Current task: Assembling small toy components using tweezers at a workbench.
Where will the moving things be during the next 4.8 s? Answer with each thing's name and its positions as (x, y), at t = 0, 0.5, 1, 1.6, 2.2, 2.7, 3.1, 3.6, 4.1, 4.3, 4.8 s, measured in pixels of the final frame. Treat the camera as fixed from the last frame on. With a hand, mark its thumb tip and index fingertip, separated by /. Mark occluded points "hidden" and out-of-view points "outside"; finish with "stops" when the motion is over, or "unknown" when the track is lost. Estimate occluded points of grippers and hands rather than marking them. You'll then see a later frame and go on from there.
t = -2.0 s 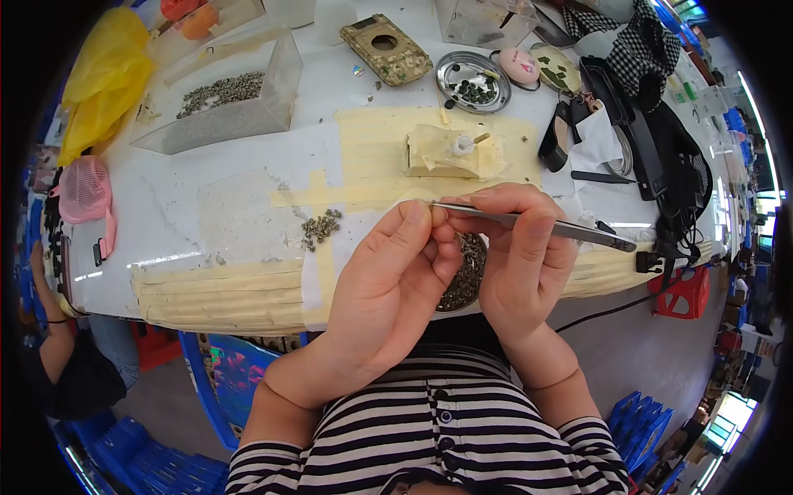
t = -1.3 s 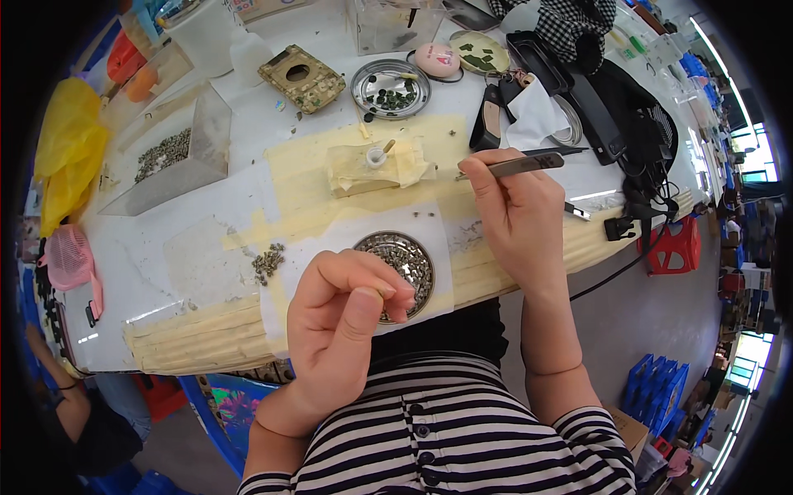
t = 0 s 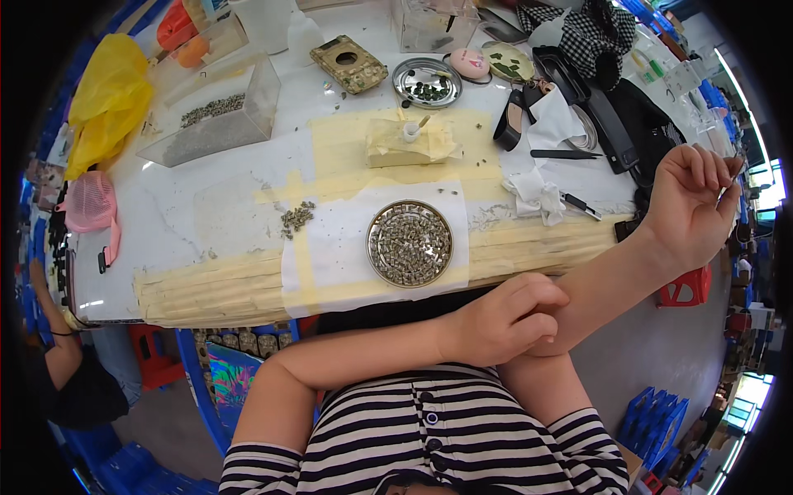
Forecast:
metal tweezers: (729, 183) (564, 185) (544, 177) (492, 268) (475, 222) (475, 188) (470, 174) (463, 176) stops
tiny olive toy component: hidden (360, 217) (345, 192) (394, 197) (382, 204) (385, 210) (386, 200) (376, 202) stops
left hand: (544, 333)/(547, 327) (346, 221)/(361, 212) (328, 186)/(349, 195) (381, 196)/(389, 192) (360, 182)/(379, 187) (362, 185)/(384, 192) (361, 186)/(382, 190) (354, 183)/(376, 192) stops
right hand: (737, 183)/(734, 165) (530, 168)/(521, 162) (507, 165)/(507, 160) (422, 281)/(412, 217) (422, 247)/(409, 197) (472, 181)/(422, 192) (480, 156)/(419, 181) (462, 160)/(412, 181) (465, 156)/(413, 181) (466, 156)/(414, 179) (460, 158)/(409, 183)

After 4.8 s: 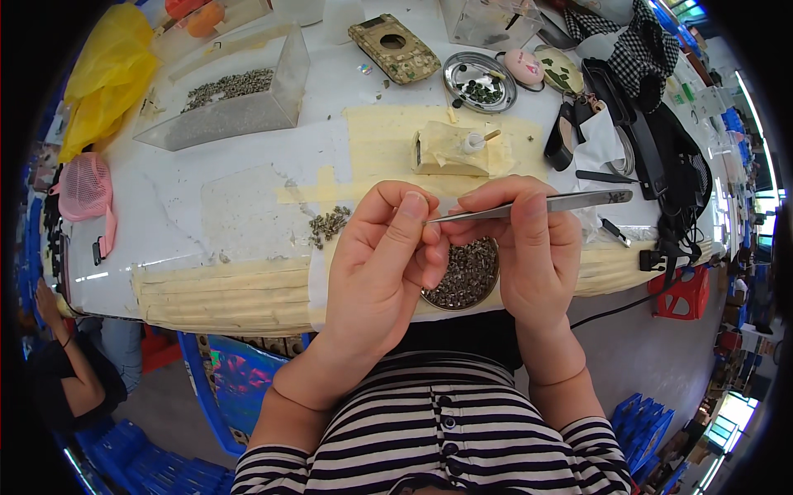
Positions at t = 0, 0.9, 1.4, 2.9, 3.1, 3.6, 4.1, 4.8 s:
metal tweezers: (530, 208) (532, 265) (532, 256) (526, 194) (528, 192) (530, 188) (536, 174) (568, 197)
tiny toy fitting: hidden hidden hidden hidden hidden (430, 212) (442, 194) (445, 184)
right hand: (536, 192)/(467, 204) (485, 261)/(468, 217) (491, 248)/(468, 210) (525, 176)/(462, 187) unknown

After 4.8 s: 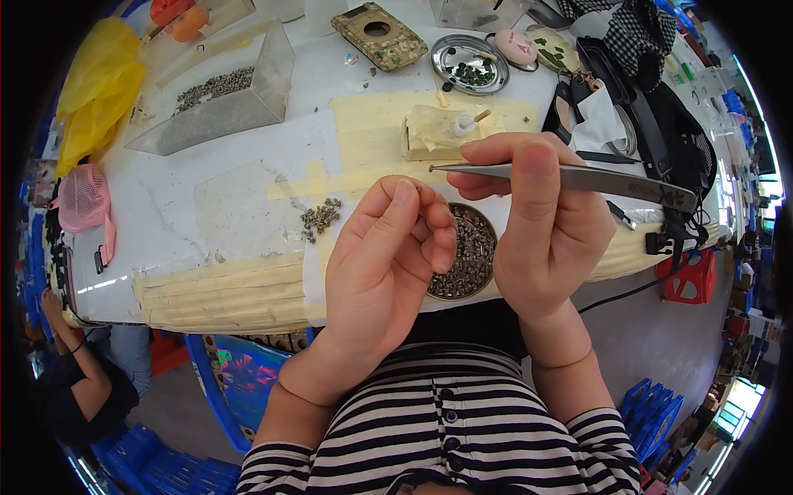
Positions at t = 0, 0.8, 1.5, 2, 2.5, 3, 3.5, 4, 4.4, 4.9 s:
metal tweezers: (564, 177) (539, 183) (532, 182) (532, 184) (532, 185) (533, 187) (533, 186) (575, 150) (578, 164) (581, 184)
tiny toy fitting: (431, 168) (423, 181) (421, 181) (420, 181) (420, 181) (420, 180) (421, 178) (476, 127) (473, 139) (470, 155)
right hand: (513, 149)/(483, 149) (545, 169)/(471, 164) (537, 169)/(468, 166) unknown

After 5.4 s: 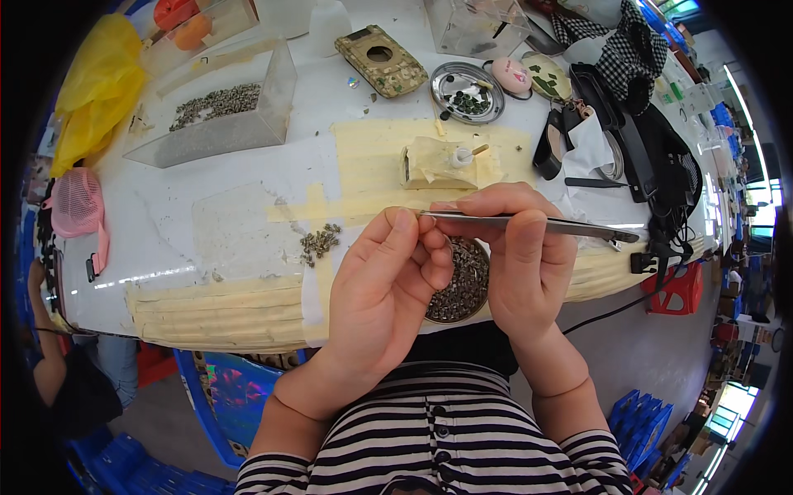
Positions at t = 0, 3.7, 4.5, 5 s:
metal tweezers: (533, 224) (522, 223) (513, 226) (515, 228)
tiny toy fitting: (423, 213) (418, 211) (404, 214) (407, 217)
right hand: (526, 210)/(467, 201) (517, 210)/(459, 202) (511, 214)/(449, 205) (512, 216)/(450, 207)

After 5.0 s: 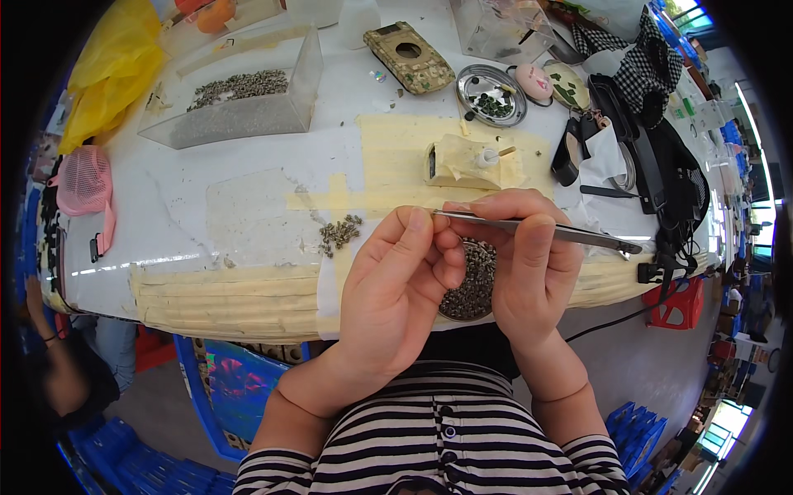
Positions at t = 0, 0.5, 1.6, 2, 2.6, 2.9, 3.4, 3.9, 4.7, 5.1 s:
metal tweezers: (539, 229) (541, 229) (544, 225) (548, 243) (542, 279) (544, 282) (562, 274) (585, 227) (551, 201) (577, 218)
tiny olive toy component: (431, 212) hidden (437, 210) (438, 235) (461, 258) (464, 263) (448, 240) (433, 219) stops
right hand: (537, 217)/(477, 205) (539, 217)/(479, 204) (552, 217)/(492, 188) (514, 234)/(509, 206) (485, 271)/(508, 250) (484, 278)/(511, 253) (538, 264)/(526, 236) (553, 185)/(554, 173) (511, 157)/(523, 144) (530, 165)/(548, 136)

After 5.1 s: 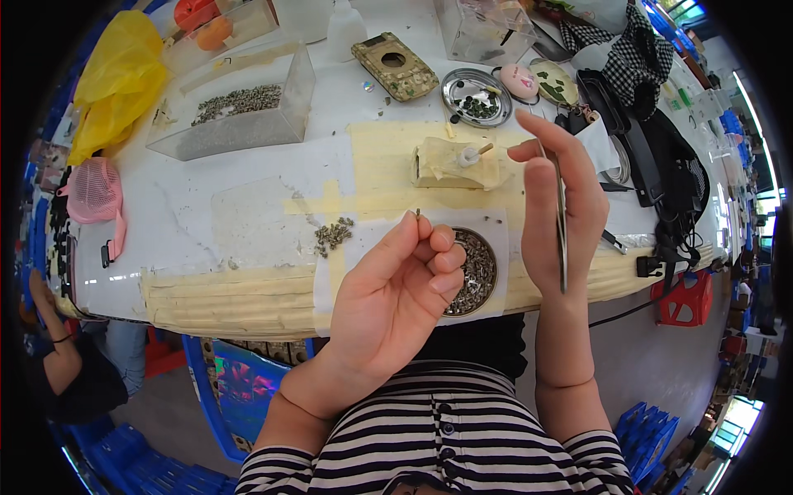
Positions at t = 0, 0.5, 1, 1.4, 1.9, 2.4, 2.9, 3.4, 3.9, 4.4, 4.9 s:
metal tweezers: (559, 210) (555, 239) (528, 192) (582, 227) (544, 242) (535, 244) (532, 247) (536, 246) (536, 246) (558, 196) (521, 193)
tiny olive toy component: (418, 214) (423, 222) (424, 220) (438, 233) (447, 250) (447, 249) (446, 250) (447, 251) (447, 252) (438, 257) (434, 254)
glue needle with tan handle: (486, 148) (486, 148) (487, 145) (540, 188) (504, 234) (497, 238) (490, 243) (496, 239) (496, 241) (523, 144) (485, 147)
left hand: (399, 216)/(428, 227) (396, 224)/(421, 228) (403, 224)/(415, 223) (421, 238)/(432, 228) (431, 255)/(434, 242) (434, 254)/(436, 244) (435, 252)/(437, 246) (435, 254)/(437, 244) (436, 254)/(438, 244) (425, 261)/(424, 252) (413, 259)/(415, 250)
right hand: (509, 161)/(525, 132) (522, 219)/(514, 183) (489, 156)/(504, 144) (521, 191)/(537, 178) (479, 234)/(505, 222) (475, 241)/(499, 226) (472, 251)/(498, 233) (477, 246)/(501, 229) (478, 249)/(503, 231) (517, 146)/(530, 146) (491, 158)/(496, 144)

